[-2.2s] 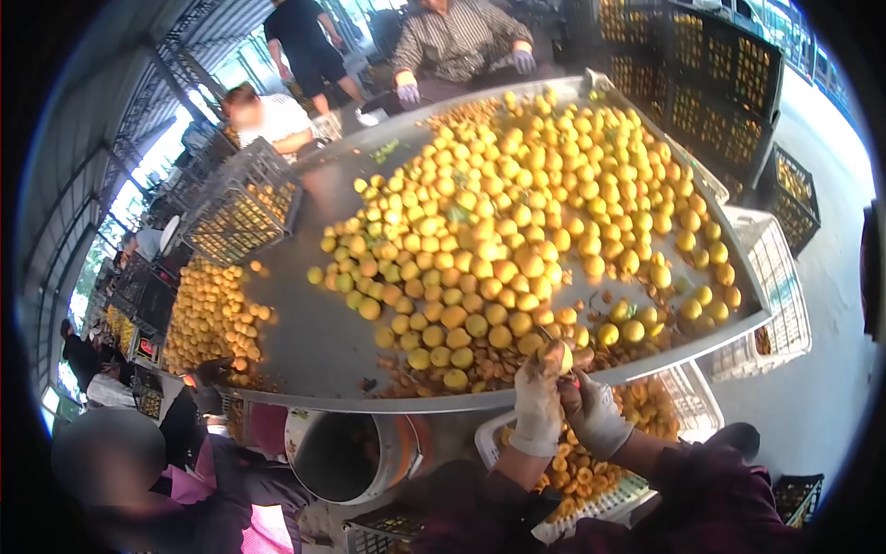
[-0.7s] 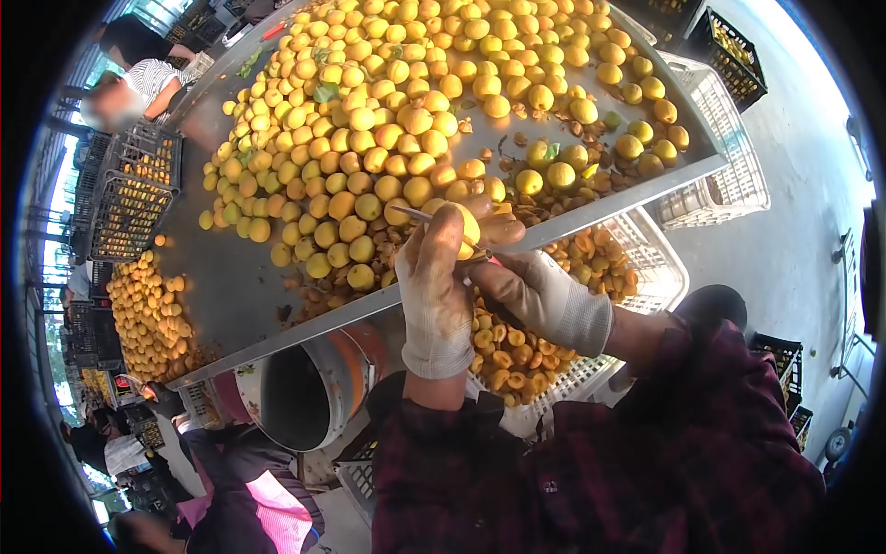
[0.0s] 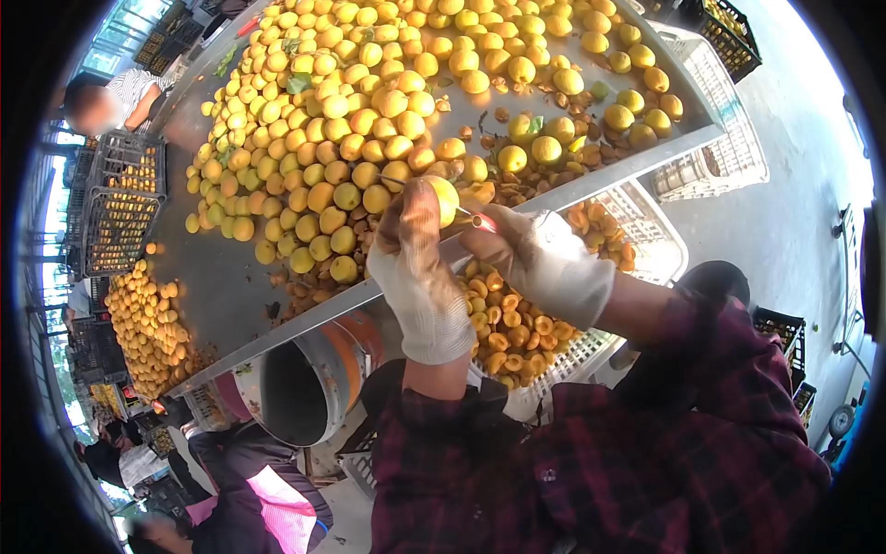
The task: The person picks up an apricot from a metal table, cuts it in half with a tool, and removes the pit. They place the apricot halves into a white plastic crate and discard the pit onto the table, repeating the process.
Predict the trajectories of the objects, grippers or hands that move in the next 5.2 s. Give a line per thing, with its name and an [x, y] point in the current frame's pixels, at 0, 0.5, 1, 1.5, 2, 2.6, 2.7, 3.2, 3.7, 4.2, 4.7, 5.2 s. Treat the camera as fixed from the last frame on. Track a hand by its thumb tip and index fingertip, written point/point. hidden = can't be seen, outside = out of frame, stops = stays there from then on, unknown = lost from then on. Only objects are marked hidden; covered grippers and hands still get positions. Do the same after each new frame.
red-handled curved pitting knife: [471, 217] [463, 228] [455, 243] [469, 240] [475, 248] [524, 177] [554, 151] [624, 131] [646, 168] [635, 197] [626, 233] [597, 192]
yellow apricot: [436, 202] [434, 212] [432, 223] [441, 223] [448, 226] [514, 238] [498, 259] [512, 229] [519, 242] [515, 261] [522, 267] [528, 271]
left hand: [422, 194]/[433, 183] [424, 200]/[445, 195] [400, 206]/[437, 205] [410, 213]/[438, 197] [412, 215]/[446, 201] [490, 236]/[524, 234] [501, 246]/[522, 233] [520, 244]/[511, 207] [528, 252]/[522, 219] [525, 267]/[519, 237] [536, 275]/[533, 245] [540, 281]/[542, 250]
right hand: [467, 240]/[463, 216] [450, 258]/[450, 223] [452, 268]/[447, 239] [467, 258]/[465, 247] [486, 269]/[473, 285] [527, 230]/[508, 223] [545, 190]/[533, 220] [604, 162]/[553, 167] [577, 185]/[561, 182] [594, 223]/[542, 209] [586, 263]/[549, 233] [563, 201]/[549, 239]

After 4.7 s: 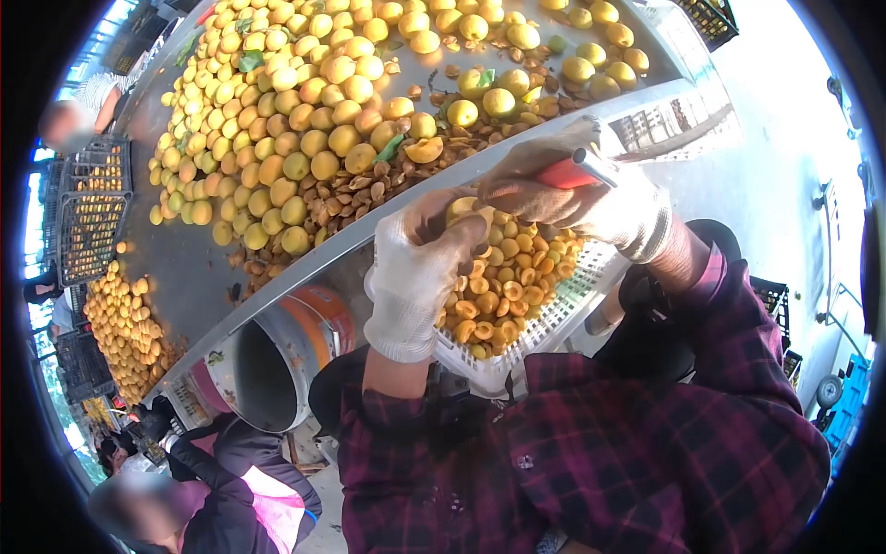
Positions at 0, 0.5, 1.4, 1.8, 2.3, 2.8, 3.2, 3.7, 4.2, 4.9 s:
red-handled curved pitting knife: [579, 169] [547, 131] [576, 22] [618, 25] [540, 13] [485, 64] [471, 74] [477, 36] [464, 46] [460, 85]
yellow apricot: [468, 217] [473, 220] [436, 114] [466, 89] hidden hidden hidden hidden hidden hidden
orange-yellow apricot: [619, 36] [619, 36] [619, 36] [616, 37] [526, 58] [414, 90] [425, 95] [436, 104] [429, 108] [421, 105]
left hand: [483, 225]/[480, 194] [485, 229]/[489, 198] [423, 88]/[446, 107] [475, 91]/[480, 79] [507, 114]/[476, 50] [422, 106]/[403, 63] [438, 117]/[420, 72] [455, 127]/[437, 75] [438, 136]/[423, 82] [431, 129]/[413, 80]
right hand: [531, 201]/[493, 176] [508, 142]/[496, 185] outside/[507, 37] [610, 24]/[625, 23] [534, 49]/[526, 51] [495, 78]/[495, 92] [482, 88]/[491, 90] [461, 82]/[458, 96] [475, 89]/[475, 74] [474, 86]/[479, 129]

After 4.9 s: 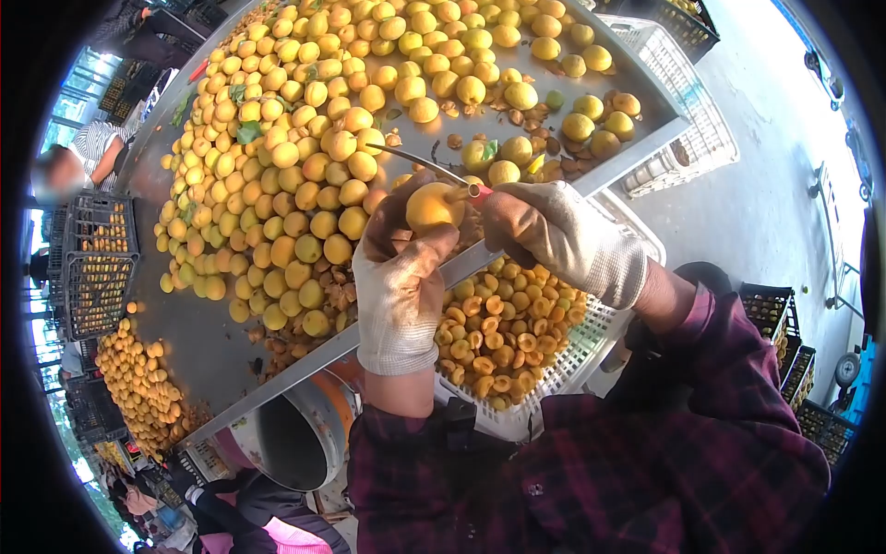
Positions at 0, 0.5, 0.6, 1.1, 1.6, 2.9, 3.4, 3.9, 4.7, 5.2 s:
red-handled curved pitting knife: [473, 191] [464, 199] [459, 202] [455, 209] [500, 166] [487, 241] [474, 250] [451, 242] [449, 237] [434, 239]
orange-yellow apricot: [435, 209] [425, 223] [424, 227] [417, 225] [386, 209] [405, 241] [406, 233] [406, 225] [401, 223] [388, 229]
left hand: [447, 237]/[423, 179] [448, 244]/[421, 192] [449, 247]/[421, 191] [435, 241]/[420, 194] [391, 227]/[385, 175] [430, 265]/[403, 195] [425, 247]/[404, 188] [388, 233]/[427, 193] [378, 214]/[398, 194] [369, 217]/[383, 191]
right hand: [490, 202]/[493, 230] [479, 210]/[495, 258] [477, 216]/[490, 268] [488, 197]/[502, 270] [535, 156]/[527, 236] [497, 255]/[500, 253] [474, 265]/[481, 270] [454, 262]/[459, 273] [443, 256]/[448, 271] [431, 262]/[429, 274]

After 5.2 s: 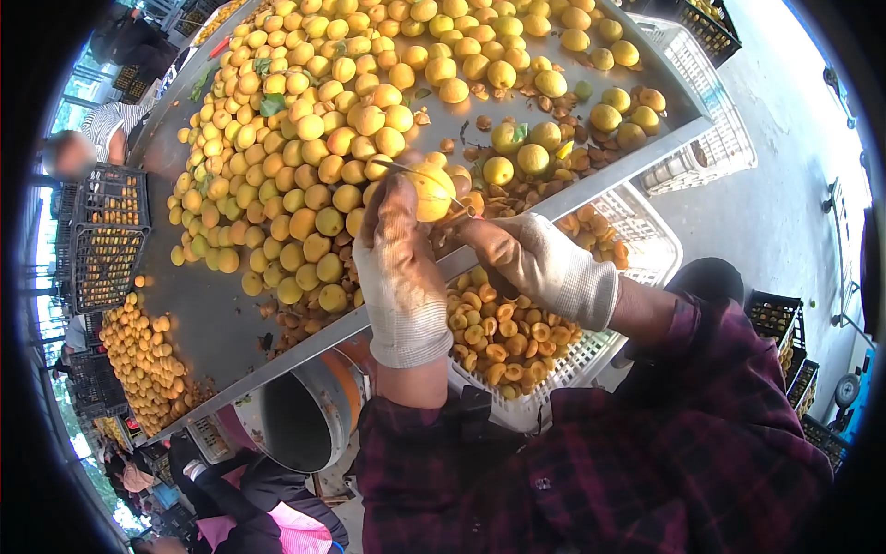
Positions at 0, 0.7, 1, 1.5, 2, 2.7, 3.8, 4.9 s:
red-handled curved pitting knife: [468, 212] [467, 221] [439, 201] [446, 199] [452, 197] [487, 183] [618, 138] [648, 174]
orange-yellow apricot: [428, 193] [437, 192] [471, 224] [444, 210] [438, 203] [466, 208] [484, 184] [492, 198]
left hand: [404, 184]/[417, 161] [396, 179]/[430, 171] [396, 189]/[432, 174] [385, 177]/[422, 160] [371, 177]/[418, 151] [430, 183]/[453, 161] [457, 184]/[456, 157] [511, 210]/[481, 170]
right hand: [466, 233]/[458, 249] [459, 240]/[459, 244] [459, 243]/[460, 241] [465, 235]/[478, 213] [475, 218]/[490, 199] [484, 240]/[506, 204] [621, 155]/[577, 193] [559, 177]/[553, 161]

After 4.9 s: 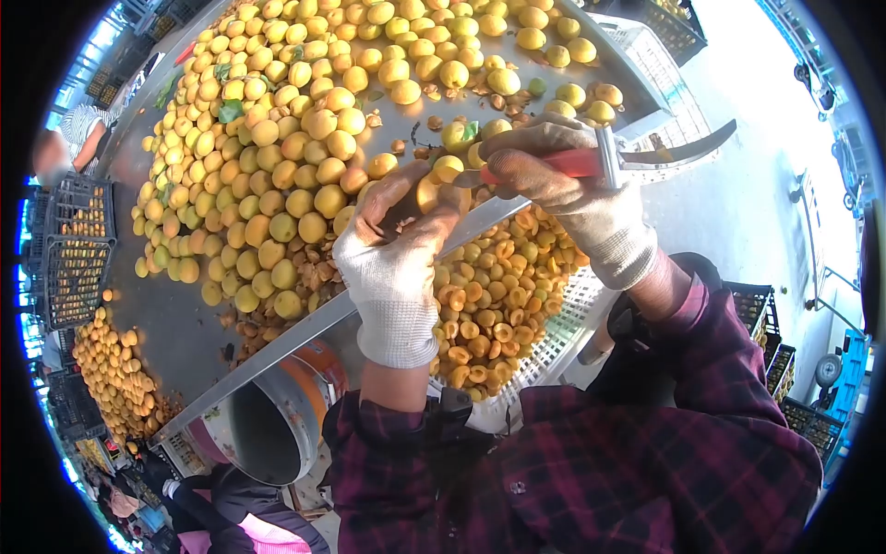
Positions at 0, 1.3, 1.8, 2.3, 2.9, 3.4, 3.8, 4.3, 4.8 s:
red-handled curved pitting knife: [595, 161] [581, 117] [457, 194] [614, 71] [466, 123] [461, 162] [461, 178] [448, 195] [443, 191]
orange-yellow apricot: [435, 194] [472, 196] hidden hidden hidden hidden hidden hidden hidden
orange-yellow apricot: [608, 96] [608, 96] [608, 96] [607, 91] [443, 179] [411, 191] [419, 198] [411, 212] [413, 211]
left hand: [454, 205]/[423, 166] [476, 208]/[457, 179] [462, 216]/[442, 180] [532, 266]/[534, 226] [490, 186]/[446, 139] [437, 214]/[401, 154] [452, 219]/[421, 166] [446, 235]/[413, 176] [445, 235]/[421, 183]
right hand: [499, 168]/[496, 153] [515, 139]/[501, 139] [480, 207]/[494, 189] [601, 78]/[616, 76] [465, 174]/[456, 170] [473, 181]/[467, 158] [473, 198]/[472, 177] [448, 225]/[448, 205] [475, 168]/[482, 234]

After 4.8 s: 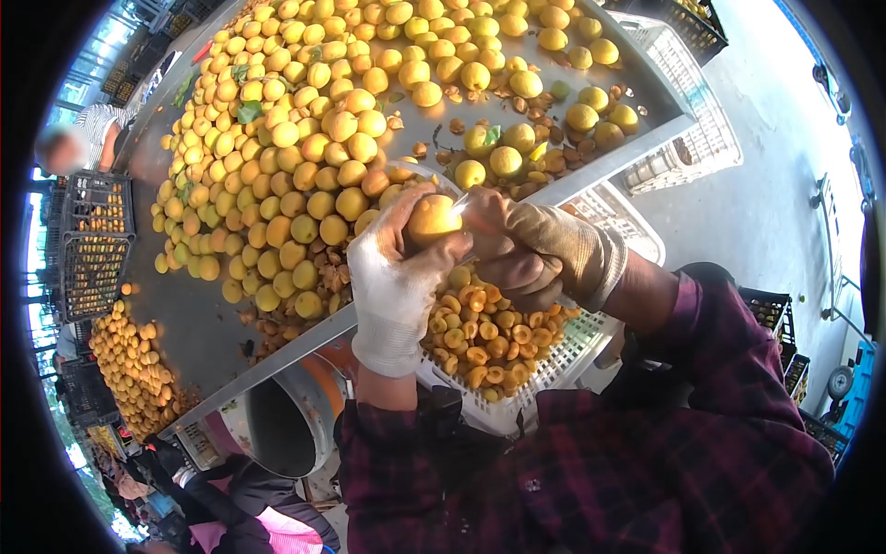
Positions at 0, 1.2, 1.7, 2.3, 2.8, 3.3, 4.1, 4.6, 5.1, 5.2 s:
red-handled curved pitting knife: [464, 202] [474, 211] [487, 205] [472, 230] [451, 232] [432, 220] [433, 218] [424, 228] [410, 232] [407, 234]
orange-yellow apricot: [435, 219] [379, 212] [365, 214] [381, 217] [387, 208] [393, 201] [391, 204] [380, 212] [373, 211] [368, 216]
left hand: [466, 246]/[442, 192] [415, 238]/[377, 161] [393, 249]/[354, 150] [417, 246]/[372, 159] [397, 215]/[387, 162] [372, 196]/[409, 180] [374, 204]/[386, 177] [344, 199]/[383, 182] [342, 205]/[377, 184] [337, 206]/[375, 189]
right hand: [497, 179]/[503, 246] [478, 228]/[488, 245] [479, 226]/[480, 232] [469, 256]/[477, 229] [443, 250]/[447, 245] [418, 243]/[422, 246] [411, 247]/[425, 252] [414, 255]/[425, 236] [399, 258]/[404, 242] [400, 256]/[408, 235]

